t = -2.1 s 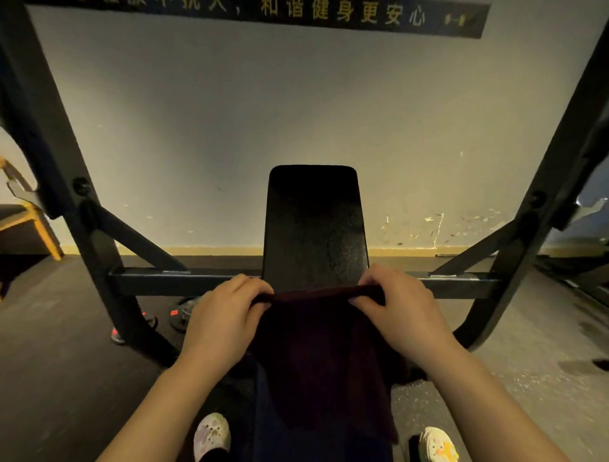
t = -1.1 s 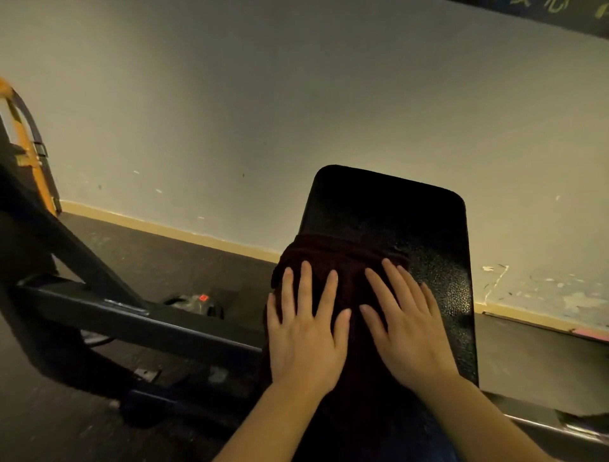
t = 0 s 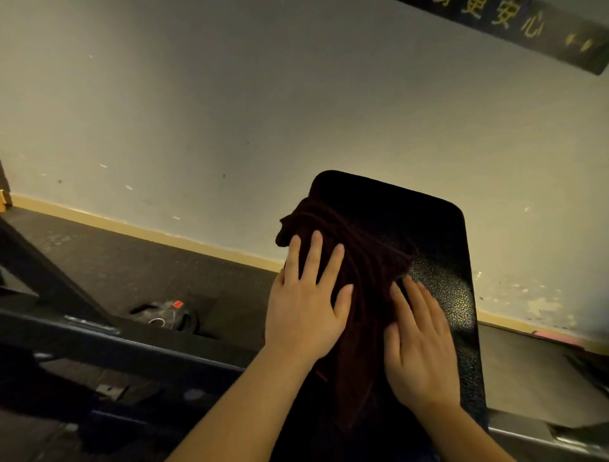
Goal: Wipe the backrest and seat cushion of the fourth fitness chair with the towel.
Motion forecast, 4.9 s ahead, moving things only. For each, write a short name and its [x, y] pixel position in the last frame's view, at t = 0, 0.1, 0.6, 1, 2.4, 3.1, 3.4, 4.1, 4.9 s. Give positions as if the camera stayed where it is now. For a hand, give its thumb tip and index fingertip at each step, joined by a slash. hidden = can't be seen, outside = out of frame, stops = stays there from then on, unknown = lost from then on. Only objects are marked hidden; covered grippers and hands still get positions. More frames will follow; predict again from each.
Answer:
dark maroon towel: [347, 291] [345, 304] [326, 256] [331, 233] [318, 316] [308, 350] [299, 429] outside outside
left hand: [348, 284]/[336, 246] [345, 297]/[334, 259] [353, 234]/[345, 199] [359, 208]/[346, 177] [343, 331]/[322, 283] [333, 372]/[308, 317] outside/[293, 416] outside outside
right hand: [392, 317]/[393, 283] [394, 323]/[395, 287] [364, 291]/[372, 256] [371, 292]/[378, 256] [371, 294]/[380, 262] [361, 314]/[369, 274] [358, 419]/[366, 363] outside/[369, 444] outside/[368, 436]

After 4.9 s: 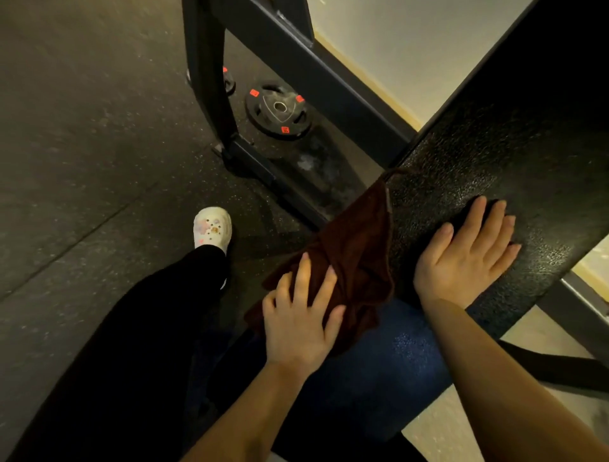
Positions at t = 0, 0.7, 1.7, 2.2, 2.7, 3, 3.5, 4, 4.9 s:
dark maroon towel: [335, 276] [364, 245] [286, 339] [281, 345] [271, 355] [270, 351] [265, 365] [314, 297] [419, 285]
left hand: [335, 304]/[322, 268] [385, 246]/[370, 211] [299, 346]/[267, 311] [288, 349]/[260, 306] [297, 361]/[265, 313] [289, 360]/[268, 318] [281, 376]/[255, 325] [350, 305]/[336, 253] [394, 290]/[415, 254]
right hand: [451, 226]/[489, 203] [452, 226]/[487, 204] [297, 297]/[298, 265] [303, 289]/[302, 257] [305, 282]/[305, 257] [300, 283]/[307, 258] [300, 284]/[307, 260] [405, 294]/[413, 270] [434, 296]/[454, 265]

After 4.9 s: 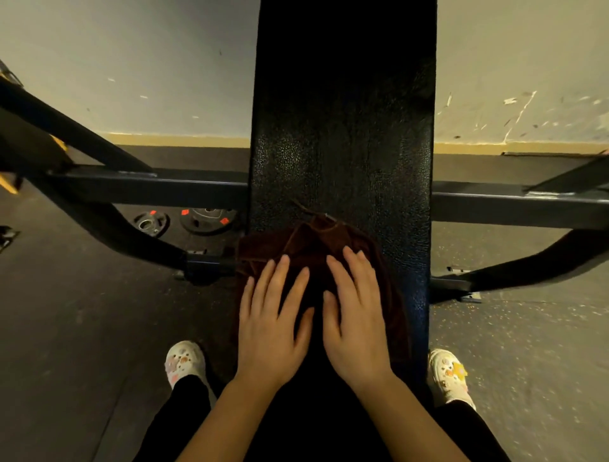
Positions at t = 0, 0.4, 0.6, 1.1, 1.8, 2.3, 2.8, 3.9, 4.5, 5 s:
dark maroon towel: [319, 291] [335, 216] [334, 138] [338, 36] [342, 4] outside [344, 33] [341, 44] [346, 15] [342, 51]
left hand: [307, 308]/[303, 267] [325, 190]/[318, 150] [330, 103]/[322, 60] outside outside outside [328, 16]/outside outside outside [336, 31]/outside
right hand: [330, 293]/[331, 256] [336, 204]/[343, 168] [337, 116]/[341, 80] outside outside outside [339, 24]/outside [345, 8]/outside outside [346, 36]/outside

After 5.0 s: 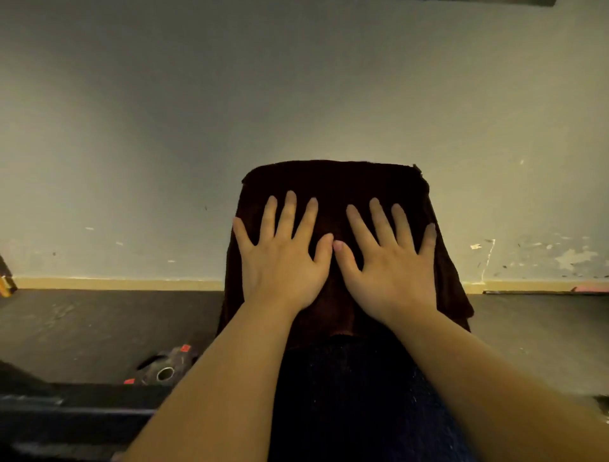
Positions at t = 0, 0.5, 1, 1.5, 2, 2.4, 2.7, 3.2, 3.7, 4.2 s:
dark maroon towel: [335, 250] outside outside [339, 286] [339, 295] outside outside [353, 452] outside outside
left hand: [327, 231]/[311, 193] outside outside/[323, 409] [327, 256]/[323, 215] [325, 280]/[312, 238] outside/[297, 440] outside [331, 421]/[317, 345] outside outside
right hand: [340, 239]/[352, 199] outside outside/[348, 445] [345, 267]/[361, 222] [349, 275]/[365, 234] outside/[378, 429] outside [375, 405]/[384, 336] outside outside

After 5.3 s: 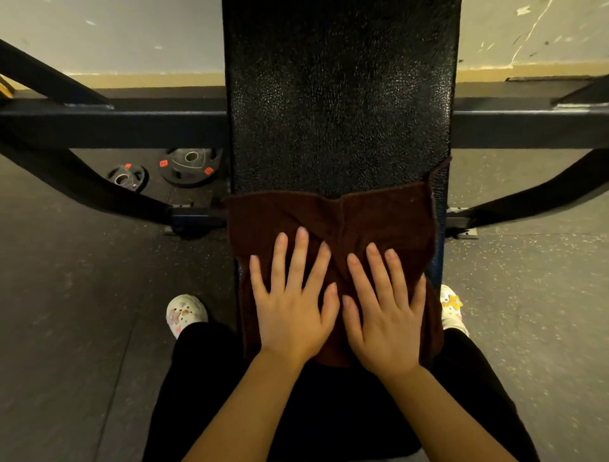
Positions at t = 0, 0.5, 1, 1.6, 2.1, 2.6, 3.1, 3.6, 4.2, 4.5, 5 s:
dark maroon towel: [338, 271] [344, 176] [338, 333] [343, 220] [339, 216] [337, 216] [347, 198] [342, 202] [339, 298] [339, 370] [337, 405]
left hand: [327, 282]/[322, 240] [333, 166]/[324, 121] [325, 360]/[321, 316] [323, 212]/[322, 172] [321, 215]/[322, 173] [319, 220]/[320, 175] [330, 223]/[324, 184] [328, 219]/[320, 177] [329, 334]/[328, 291] [317, 428]/[328, 381] [283, 438]/[327, 404]
right hand: [349, 292]/[357, 252] [365, 173]/[377, 129] [354, 367]/[361, 324] [358, 193]/[371, 152] [349, 195]/[368, 148] [341, 200]/[367, 150] [342, 199]/[366, 155] [346, 192]/[368, 151] [343, 309]/[360, 271] [334, 400]/[354, 366] [321, 442]/[350, 405]

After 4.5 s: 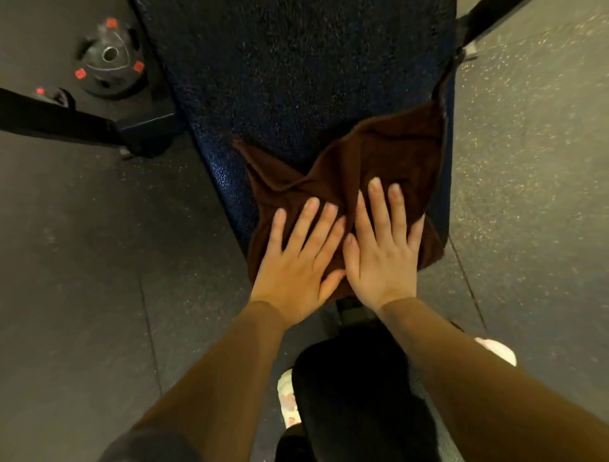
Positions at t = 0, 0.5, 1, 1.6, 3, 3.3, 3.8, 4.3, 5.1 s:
dark maroon towel: [347, 200] [353, 238] [349, 239] [350, 243] [344, 251] [343, 234] [326, 263] [304, 265] [285, 277]
left hand: [337, 265]/[337, 212] [304, 282]/[341, 238] [306, 282]/[339, 244] [296, 280]/[331, 257] [295, 301]/[325, 269] [299, 288]/[320, 262] [296, 281]/[315, 255] [237, 229]/[256, 199] [247, 218]/[274, 170]
right hand: [348, 232]/[362, 187] [344, 275]/[367, 237] [340, 276]/[364, 239] [337, 273]/[373, 244] [369, 225]/[419, 213] [392, 207]/[448, 190] [309, 268]/[331, 249] [294, 251]/[346, 244] [243, 265]/[296, 247]

